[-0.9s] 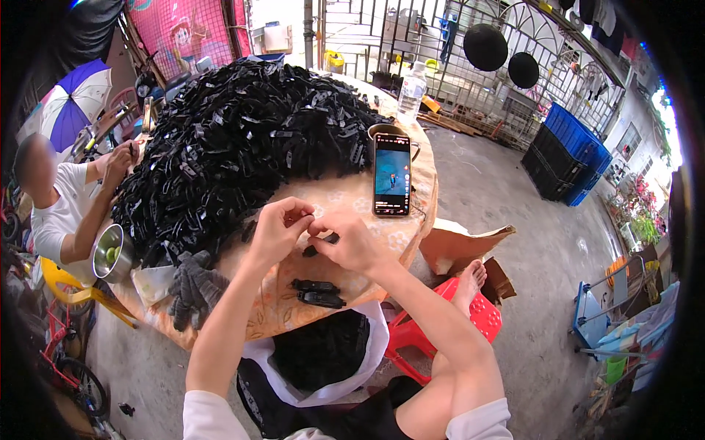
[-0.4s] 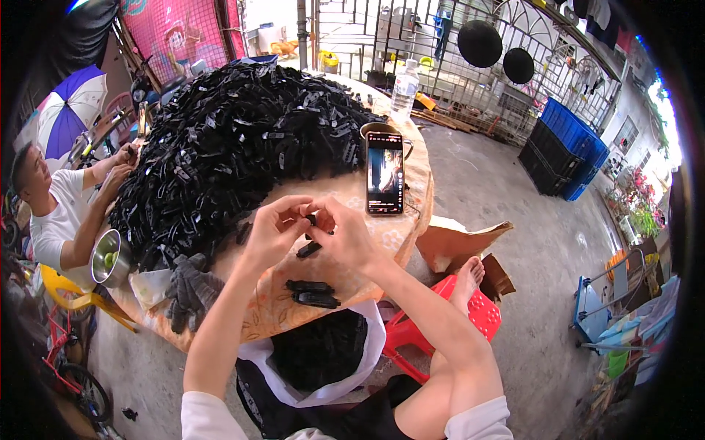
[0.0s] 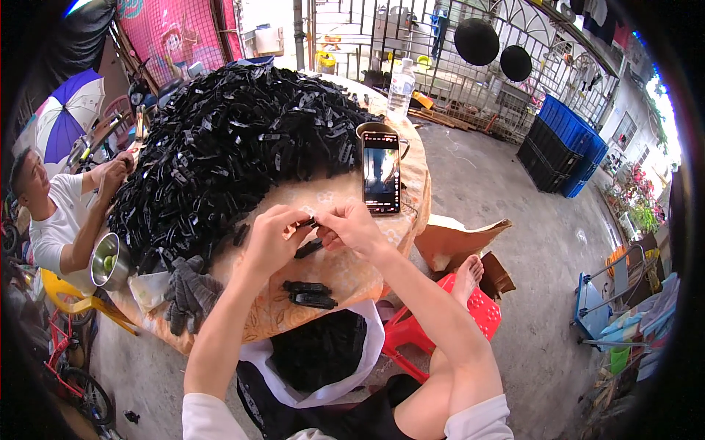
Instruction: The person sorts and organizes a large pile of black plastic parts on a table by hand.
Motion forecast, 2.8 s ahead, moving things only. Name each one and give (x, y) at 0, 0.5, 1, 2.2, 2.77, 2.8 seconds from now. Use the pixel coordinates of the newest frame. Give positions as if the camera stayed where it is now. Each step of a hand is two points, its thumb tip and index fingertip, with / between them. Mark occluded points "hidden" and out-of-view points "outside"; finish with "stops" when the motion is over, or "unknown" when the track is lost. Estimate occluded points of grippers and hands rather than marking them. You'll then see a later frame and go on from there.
small black plastic part: (305, 223) (308, 238) (313, 241) hidden hidden hidden
oblong black plastic piece: (308, 249) (308, 249) hidden (322, 237) (317, 242) (317, 242)
left hand: (308, 228)/(307, 215) (313, 241)/(311, 233) (311, 248)/(305, 242) (316, 242)/(310, 237) (264, 211)/(263, 207) (254, 206)/(253, 203)
right hand: (316, 212)/(317, 227) (314, 229)/(325, 239) (311, 233)/(322, 236) outside/(394, 418) (329, 244)/(321, 228) (332, 242)/(324, 225)

